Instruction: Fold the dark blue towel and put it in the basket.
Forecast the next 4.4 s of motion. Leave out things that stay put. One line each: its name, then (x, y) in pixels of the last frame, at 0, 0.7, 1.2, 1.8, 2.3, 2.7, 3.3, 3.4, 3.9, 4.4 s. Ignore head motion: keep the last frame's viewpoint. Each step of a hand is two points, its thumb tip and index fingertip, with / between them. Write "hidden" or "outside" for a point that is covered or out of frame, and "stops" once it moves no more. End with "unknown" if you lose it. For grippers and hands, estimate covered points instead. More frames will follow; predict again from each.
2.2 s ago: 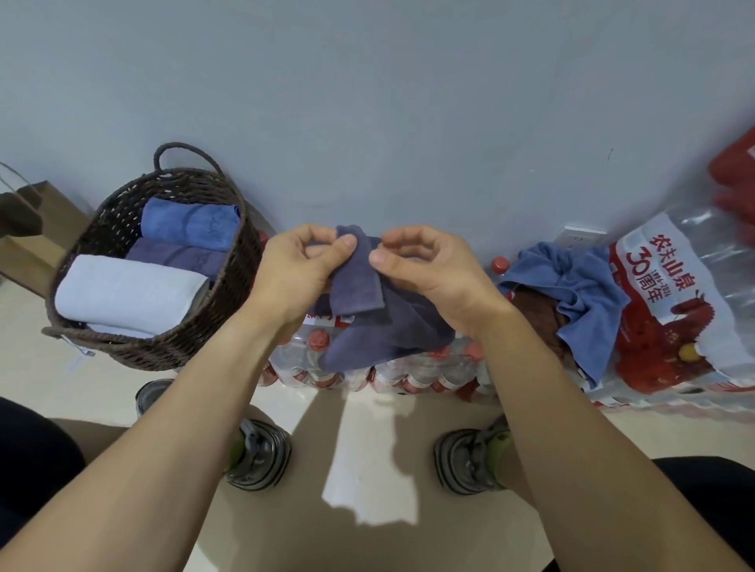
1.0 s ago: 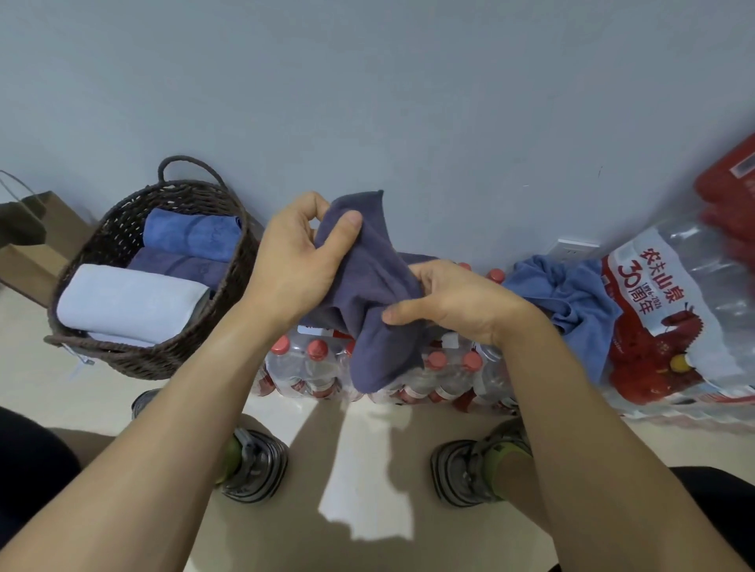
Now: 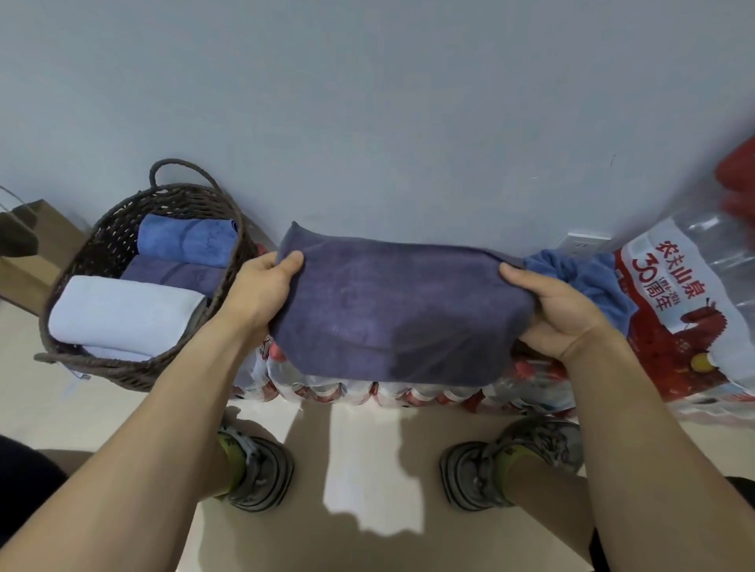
dark blue towel: (399, 309) (384, 321) (393, 329) (395, 333) (395, 336) (395, 330) (397, 331) (396, 334) (400, 327) (393, 325)
left hand: (303, 253)/(312, 269) (316, 319)/(304, 326) (328, 297)/(313, 300) (322, 262)/(318, 264) (324, 261)/(318, 250) (321, 264)/(321, 253) (320, 271)/(323, 267) (320, 268)/(323, 260) (341, 239)/(327, 255) (334, 272)/(333, 277)
right hand: (496, 268)/(475, 271) (446, 339)/(462, 345) (459, 305)/(472, 287) (466, 271)/(472, 288) (453, 282)/(460, 280) (454, 249)/(448, 257) (464, 251)/(465, 256) (467, 255)/(468, 260) (456, 240)/(466, 239) (335, 256)/(336, 256)

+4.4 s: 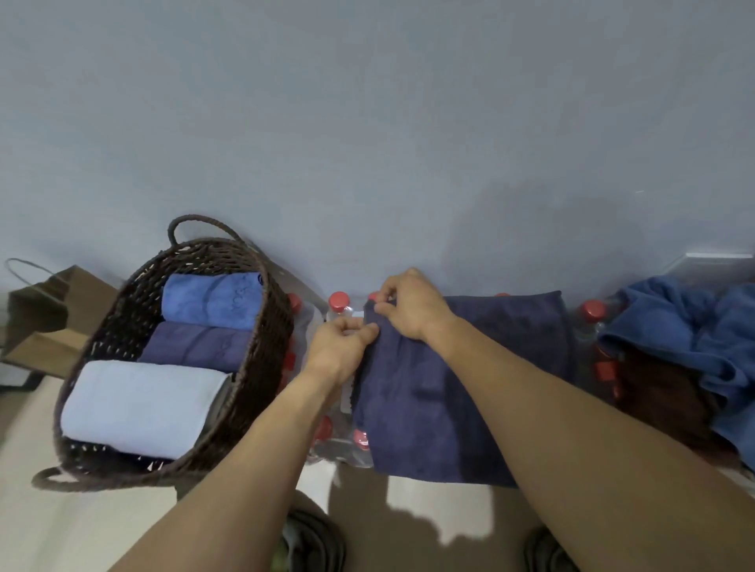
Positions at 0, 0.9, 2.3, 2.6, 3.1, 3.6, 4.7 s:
left hand: (378, 327)/(377, 332) (369, 419)/(374, 422) (370, 446)/(368, 430) (404, 454)/(390, 410) (369, 432)/(370, 458) (369, 462)/(369, 464) (354, 434)/(351, 450)
right hand: (377, 303)/(378, 303) (375, 310)/(379, 300) (387, 283)/(399, 278) (391, 302)/(396, 292) (383, 353)/(395, 324) (384, 353)/(394, 324) (382, 340)/(393, 325)

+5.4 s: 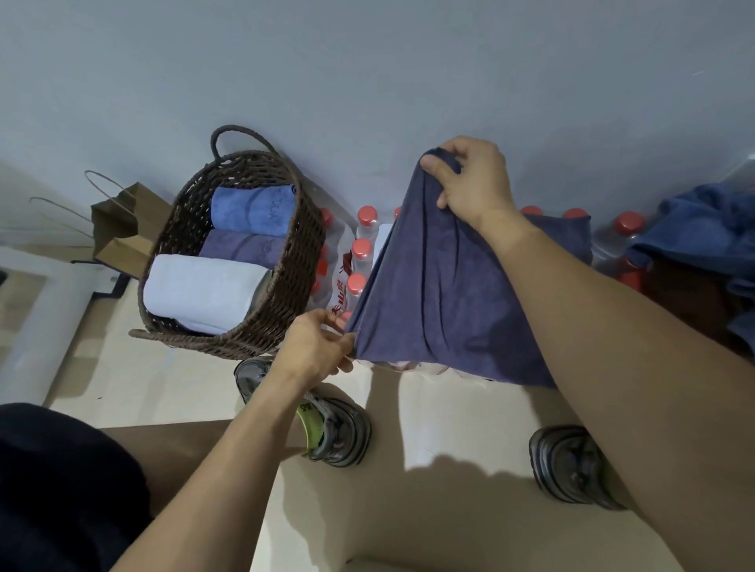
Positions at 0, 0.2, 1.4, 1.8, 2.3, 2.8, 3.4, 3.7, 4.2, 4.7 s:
dark blue towel: (466, 289) (467, 288) (437, 299) (443, 294) (449, 295) (453, 292) (456, 287) (442, 278) stops
left hand: (354, 333)/(344, 333) (353, 322)/(337, 316) (344, 370)/(348, 360) (336, 347)/(318, 358) (391, 269)/(386, 218) (404, 254)/(384, 214) (444, 215)/(429, 193) (528, 267)/(527, 228) (543, 270)/(537, 228) (538, 268)/(538, 229)
right hand: (424, 158)/(432, 165) (434, 157)/(440, 167) (370, 201)/(369, 197) (418, 201)/(416, 195) (536, 233)/(564, 240) (545, 218)/(554, 219) (556, 207)/(572, 229) (531, 282)/(541, 289) (547, 325)/(557, 315) (524, 376)/(536, 319)

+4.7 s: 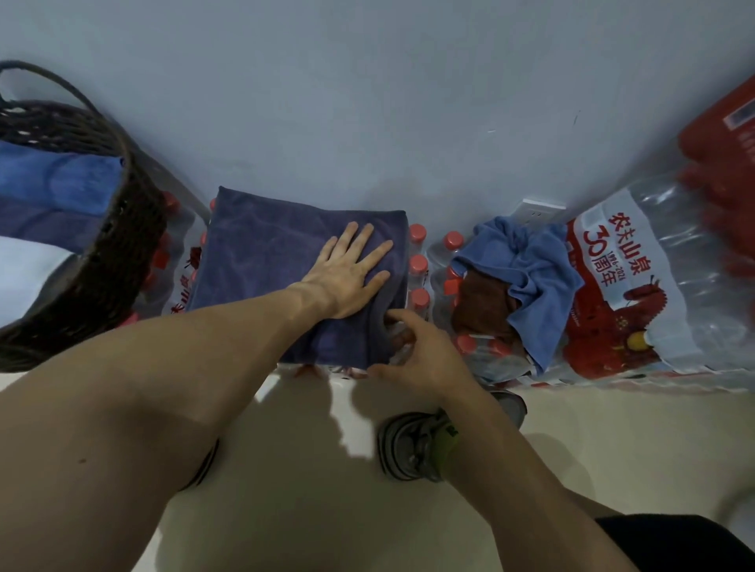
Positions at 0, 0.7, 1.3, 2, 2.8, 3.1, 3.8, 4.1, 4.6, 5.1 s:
dark blue towel: (301, 277) (299, 274) (302, 277) (314, 276) (317, 275) (319, 282) (322, 299) (313, 308) (310, 296) (302, 322)
left hand: (385, 272)/(387, 238) (387, 272)/(387, 239) (388, 273)/(385, 239) (411, 256)/(406, 222) (411, 255)/(408, 221) (356, 241)/(355, 224) (229, 361)/(232, 366) (177, 371)/(188, 371) (166, 325)/(182, 340) (165, 358)/(123, 388)
right hand: (368, 368)/(381, 317) (390, 330)/(399, 334) (391, 365)/(394, 384) (414, 353)/(424, 357) (425, 364)/(415, 369) (410, 343)/(420, 356) (426, 340)/(428, 345) (411, 381)/(406, 391) (418, 358)/(405, 349) (419, 381)/(445, 385)

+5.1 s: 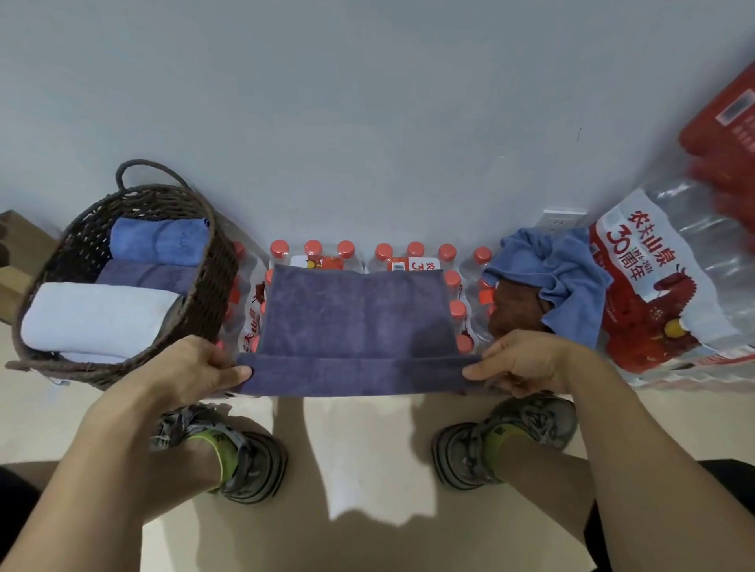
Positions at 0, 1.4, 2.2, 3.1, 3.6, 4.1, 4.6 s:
dark blue towel: (357, 334) (359, 333) (362, 329) (357, 322) (361, 330) (361, 329) (399, 328)
left hand: (251, 372)/(224, 395) (281, 293)/(269, 302) (278, 295)/(255, 303) (274, 311)/(266, 321) (346, 324)/(333, 295) (342, 321)/(328, 287) (360, 328)/(350, 291)
right hand: (464, 379)/(488, 380) (445, 317)/(454, 327) (440, 323)/(456, 332) (435, 292)/(445, 326) (434, 315)/(440, 316) (441, 306)/(456, 319) (484, 299)/(489, 310)

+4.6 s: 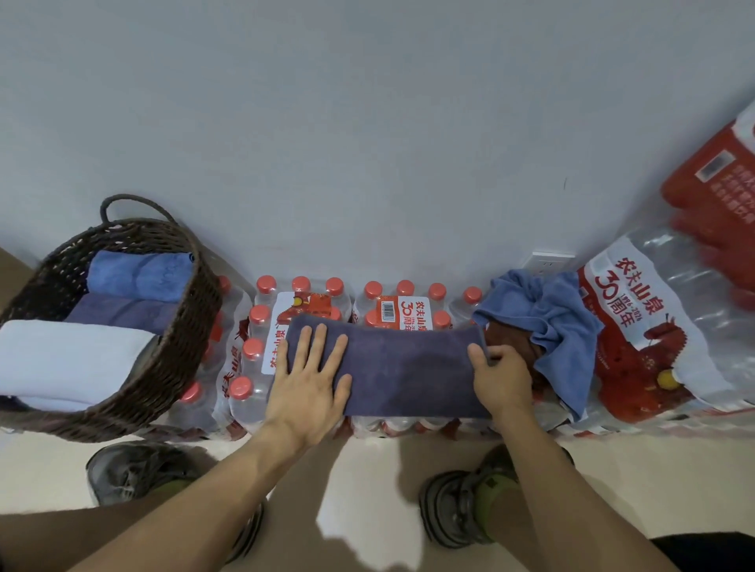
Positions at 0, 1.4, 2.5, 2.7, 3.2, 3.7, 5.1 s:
dark blue towel: (387, 372) (327, 356) (360, 373) (384, 373) (405, 362) (407, 361) (406, 377)
left hand: (346, 372)/(337, 332) (285, 339)/(271, 356) (334, 318)/(345, 316) (338, 319)/(337, 303) (390, 411)/(388, 365) (372, 392)/(379, 373) (382, 363)/(362, 357)
right hand: (475, 343)/(479, 354) (312, 381)/(323, 347) (377, 354)/(385, 346) (411, 333)/(406, 328) (401, 377)/(402, 367) (430, 416)/(420, 377) (436, 360)/(452, 354)

